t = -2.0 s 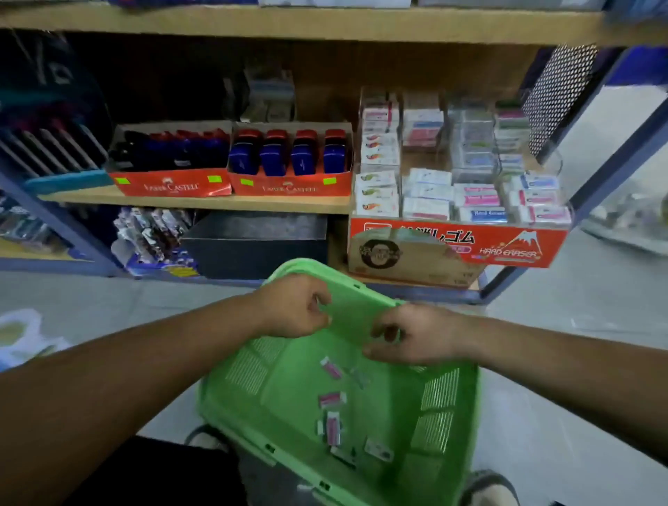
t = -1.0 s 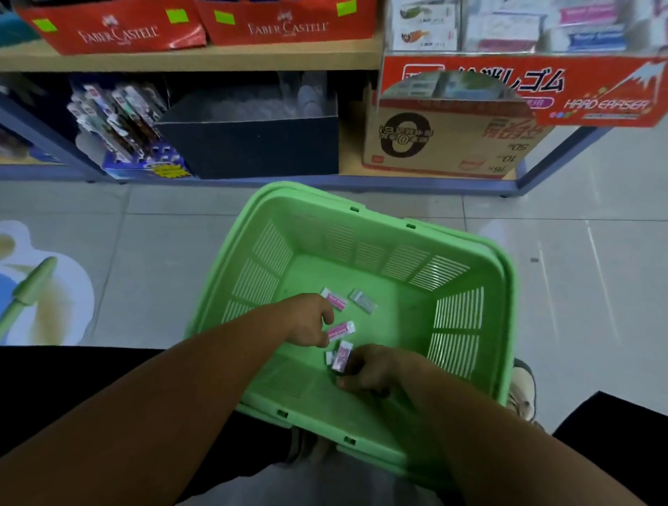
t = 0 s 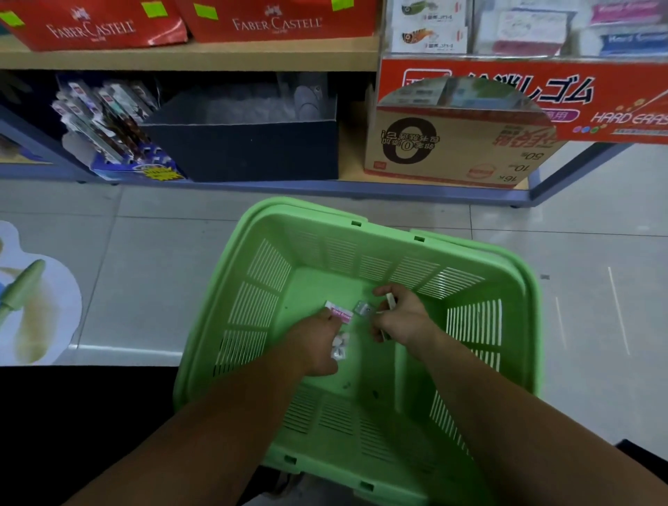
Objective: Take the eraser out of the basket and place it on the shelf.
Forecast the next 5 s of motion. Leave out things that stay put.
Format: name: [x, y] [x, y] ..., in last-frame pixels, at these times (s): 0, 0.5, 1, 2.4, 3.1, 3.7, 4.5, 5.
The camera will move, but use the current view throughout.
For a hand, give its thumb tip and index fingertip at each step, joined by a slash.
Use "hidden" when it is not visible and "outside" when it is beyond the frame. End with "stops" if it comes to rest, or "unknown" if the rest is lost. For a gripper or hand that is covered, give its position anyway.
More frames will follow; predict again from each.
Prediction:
pink and white eraser: [338, 312] [340, 306] [345, 307] [454, 68] outside outside [579, 17] [579, 17]
pink and white eraser: [339, 340] [327, 287] [330, 290] hidden hidden outside outside hidden
translucent pale eraser: [364, 310] [357, 301] [359, 290] hidden hidden hidden hidden hidden
white eraser with orange picture: [390, 302] [386, 307] [390, 301] outside outside outside outside outside
left hand: [332, 364]/[338, 329] [335, 307]/[328, 294] [345, 312]/[339, 291] outside outside outside outside outside
right hand: [375, 330]/[372, 300] [355, 318]/[375, 306] [368, 305]/[377, 304] outside outside outside outside outside

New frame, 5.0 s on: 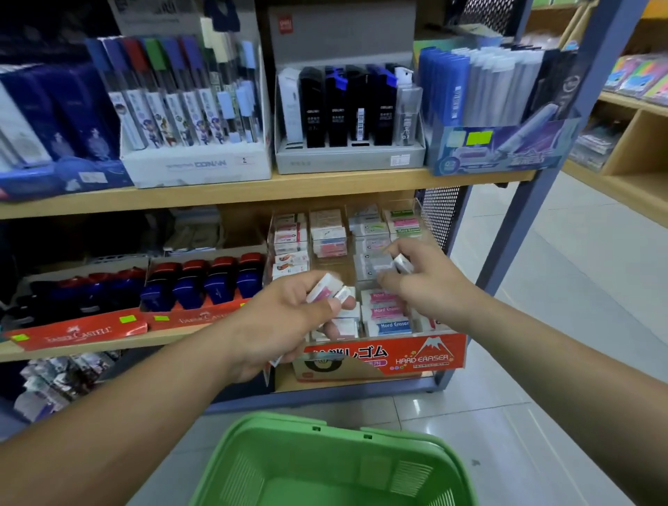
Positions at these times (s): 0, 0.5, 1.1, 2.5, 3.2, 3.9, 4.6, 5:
pink and white eraser: [325, 290] [319, 269] [300, 275] [401, 322] [396, 323] stops
pink and white eraser: [277, 359] [281, 342] [275, 323] hidden hidden hidden hidden hidden
translucent pale eraser: [392, 259] [363, 255] [362, 247] [460, 264] [424, 261] [454, 226] [479, 248] [471, 251]
small white eraser with green stripe: [343, 295] [335, 276] [339, 277] [437, 294] [396, 288] [362, 279] [420, 261] [422, 263]
green and white eraser: [428, 304] [397, 305] [394, 294] [488, 318] [454, 311] [479, 303] [502, 297] [494, 298]
white eraser with orange picture: [403, 265] [382, 259] [382, 252] [479, 270] [445, 266] hidden hidden hidden
left hand: [338, 301]/[351, 296] [333, 269]/[350, 263] [297, 265]/[317, 275] [397, 317]/[386, 317] [373, 285]/[390, 304] [346, 277]/[347, 273] [408, 254]/[414, 253] [416, 252]/[418, 256]
right hand: [379, 274]/[377, 266] [344, 268]/[344, 267] [351, 273]/[344, 260] [447, 284]/[443, 278] [405, 273]/[404, 266] [434, 215]/[440, 241] [479, 238]/[465, 250] [470, 237]/[456, 254]

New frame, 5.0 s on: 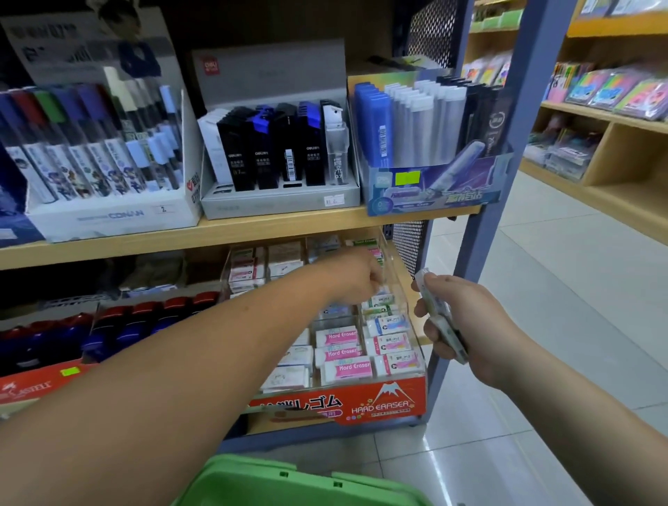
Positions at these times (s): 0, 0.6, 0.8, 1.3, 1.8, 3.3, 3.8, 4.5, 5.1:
pink and white eraser: hidden hidden hidden hidden hidden hidden [334, 300] [331, 313] [346, 333]
translucent pale eraser: [425, 287] [420, 287] [417, 288] [416, 289] [414, 289] [419, 295] [410, 298] [345, 290] [377, 298]
green and white eraser: [450, 338] [444, 337] [443, 339] [441, 339] [438, 337] [442, 340] [434, 337] [381, 344] [410, 344]
white eraser with orange picture: hidden hidden hidden hidden hidden hidden hidden [366, 296] [401, 313]
left hand: [375, 285]/[379, 288] [374, 296]/[379, 287] [372, 296]/[381, 292] [357, 289]/[384, 284] [373, 292]/[380, 286] [371, 294]/[374, 282] [376, 252]/[382, 266] [321, 305]/[326, 296] [336, 331]/[340, 324]
right hand: [422, 273]/[411, 290] [419, 274]/[407, 295] [415, 275]/[404, 295] [414, 274]/[404, 297] [409, 273]/[403, 295] [412, 276]/[403, 295] [398, 277]/[393, 290] [332, 295]/[327, 297] [380, 292]/[363, 301]

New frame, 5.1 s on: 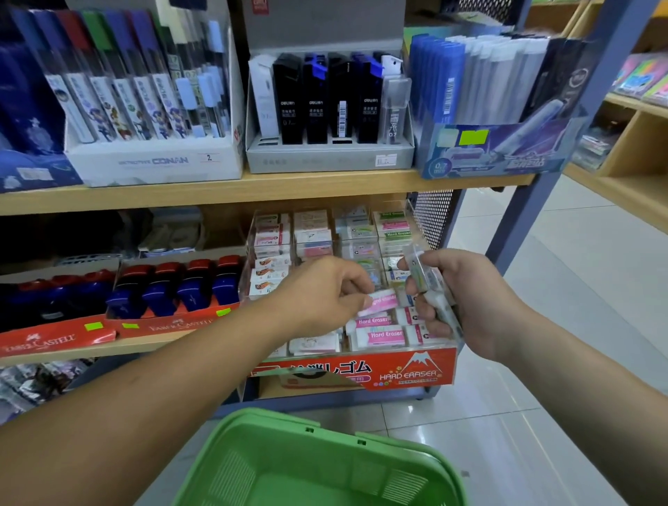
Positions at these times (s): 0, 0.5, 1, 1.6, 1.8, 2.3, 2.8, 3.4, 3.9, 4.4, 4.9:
translucent pale eraser: [416, 267] [411, 269] [375, 261] [351, 248] [356, 249] [362, 248] [363, 246] [364, 251] stops
green and white eraser: [447, 315] [445, 314] [431, 297] [416, 279] [416, 283] [412, 282] [403, 279] [355, 280] [342, 285] [374, 298] [370, 302]
white eraser with orange picture: [439, 284] [440, 290] [423, 260] [424, 248] [422, 252] [418, 252] [418, 250] [389, 256] [391, 275] [424, 265] [346, 269]
left hand: [369, 299]/[373, 293] [372, 277]/[379, 270] [363, 256]/[358, 256] [343, 248]/[345, 243] [355, 260]/[349, 241] [354, 249]/[356, 234] [361, 247]/[359, 235] [354, 278]/[358, 255] [325, 285]/[336, 262] [365, 295]/[363, 288] [356, 295]/[346, 275]
right hand: [419, 262]/[399, 271] [410, 280]/[393, 268] [394, 253]/[389, 256] [415, 278]/[405, 232] [414, 282]/[403, 234] [406, 281]/[399, 234] [392, 277]/[398, 233] [362, 272]/[375, 236] [398, 279]/[378, 247] [420, 272]/[422, 258] [352, 284]/[354, 266]

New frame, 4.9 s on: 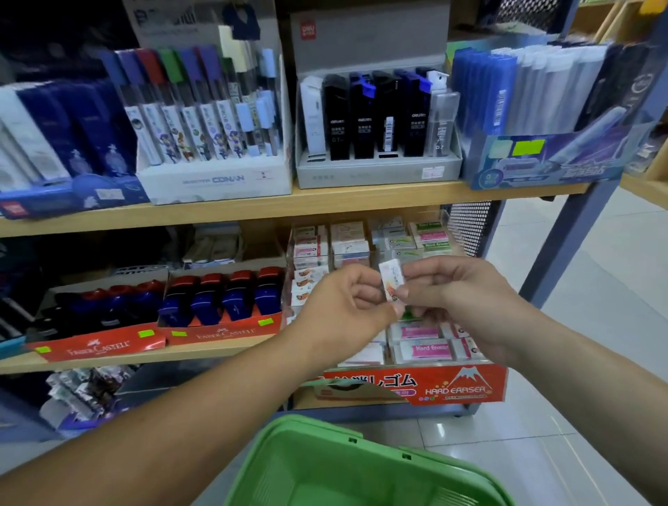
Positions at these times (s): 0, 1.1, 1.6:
white eraser with orange picture: [392, 281] [305, 273] [301, 303]
left hand: [402, 307]/[390, 286] [298, 264]/[300, 254] [349, 470]/[347, 471]
right hand: [398, 296]/[399, 278] [312, 299]/[335, 278] outside

